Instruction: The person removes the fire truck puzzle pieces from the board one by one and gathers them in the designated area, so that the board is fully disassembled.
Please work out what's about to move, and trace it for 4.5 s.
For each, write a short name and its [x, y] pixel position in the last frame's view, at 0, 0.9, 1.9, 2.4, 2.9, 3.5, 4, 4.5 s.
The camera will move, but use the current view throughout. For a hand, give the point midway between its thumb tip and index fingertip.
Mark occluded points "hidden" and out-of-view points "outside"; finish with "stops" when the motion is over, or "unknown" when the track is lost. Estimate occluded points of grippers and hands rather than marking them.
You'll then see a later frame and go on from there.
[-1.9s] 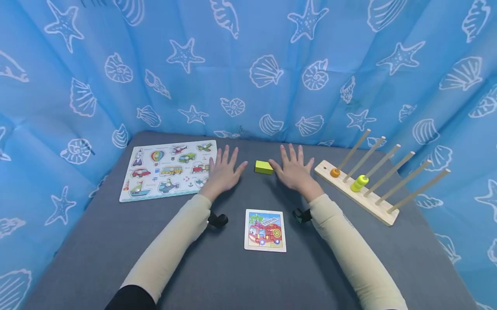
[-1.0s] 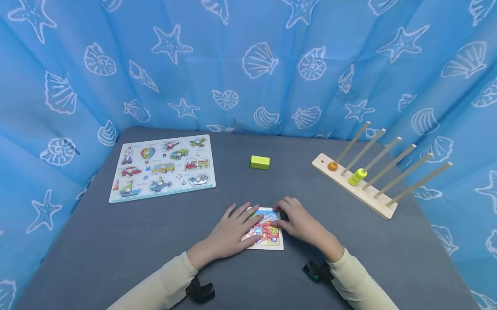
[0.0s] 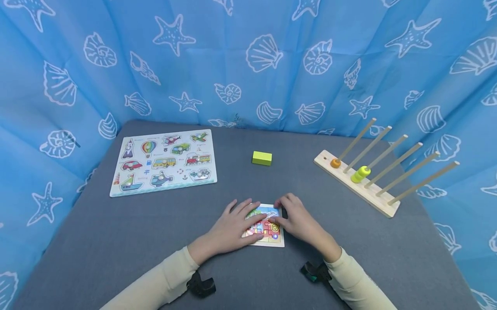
blue corner puzzle piece with ladder: [273, 213] [273, 211] [272, 212] [272, 211] [291, 209] [317, 211] stops
right hand: [277, 213] [277, 210] [276, 208] [276, 208] [295, 202] [321, 205] [321, 210] [324, 209]

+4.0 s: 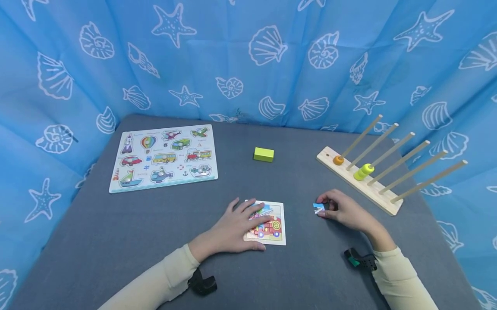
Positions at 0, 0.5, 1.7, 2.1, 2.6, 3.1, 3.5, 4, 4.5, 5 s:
red puzzle piece with yellow hose: [276, 224] [276, 224] [276, 224] [276, 224] [272, 219] [271, 219] [272, 219] [270, 218] [271, 219] [291, 218]
left hand: [274, 230] [268, 221] [269, 222] [269, 223] [268, 219] [274, 220] stops
right hand: [324, 209] [327, 207] [280, 217] [280, 216] [279, 212] [276, 212] [275, 212] [277, 217] [279, 218] [302, 221]

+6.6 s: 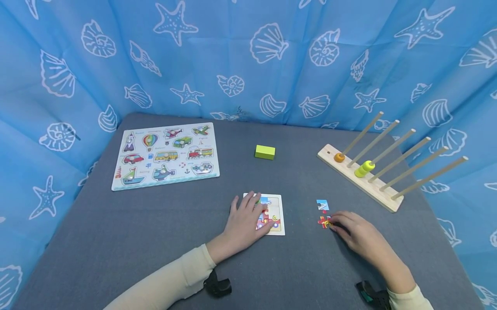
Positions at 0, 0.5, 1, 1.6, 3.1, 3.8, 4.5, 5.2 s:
yellow corner puzzle piece with wheel: [276, 226] [276, 226] [276, 226] [276, 226] [275, 226] [321, 241] [332, 243] [332, 242]
right hand: [335, 225] [323, 219] [283, 223] [282, 225] [282, 228] [328, 244] [338, 244] [337, 238]

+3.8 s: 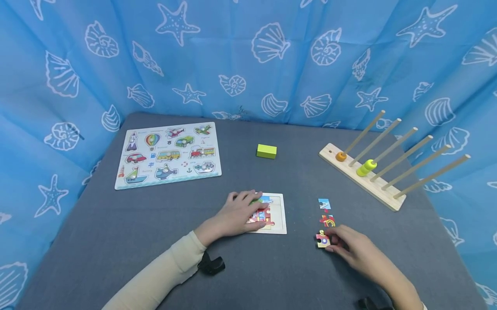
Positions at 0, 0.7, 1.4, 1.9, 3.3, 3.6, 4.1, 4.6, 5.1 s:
yellow corner puzzle piece with wheel: [322, 240] [333, 242] [333, 241] hidden [331, 239] stops
right hand: [329, 242] [340, 243] [338, 236] [300, 218] [274, 202] [274, 203] [273, 199] stops

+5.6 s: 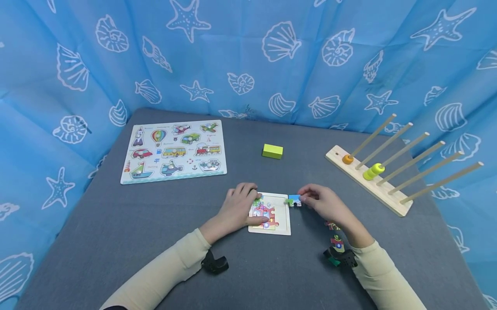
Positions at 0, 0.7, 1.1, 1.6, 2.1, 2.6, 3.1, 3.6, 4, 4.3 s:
blue puzzle piece with green tab: [294, 201] [313, 204] stops
right hand: [305, 197] [324, 201] [323, 203] [320, 204] [318, 205] [291, 207] [277, 213] stops

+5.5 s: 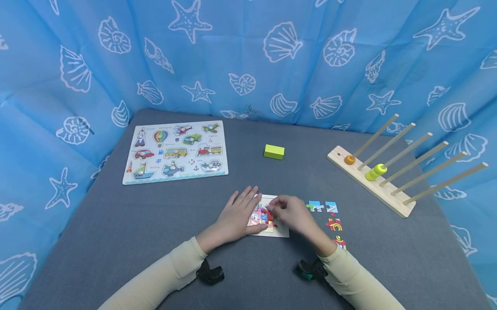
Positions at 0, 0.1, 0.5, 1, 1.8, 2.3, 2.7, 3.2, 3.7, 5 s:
red and blue center puzzle piece: [269, 213] [269, 213] [291, 210] [318, 220] stops
right hand: [273, 209] [274, 209] [298, 206] [326, 217] [324, 221] [324, 222] [322, 220] [283, 225] [274, 225] [275, 223]

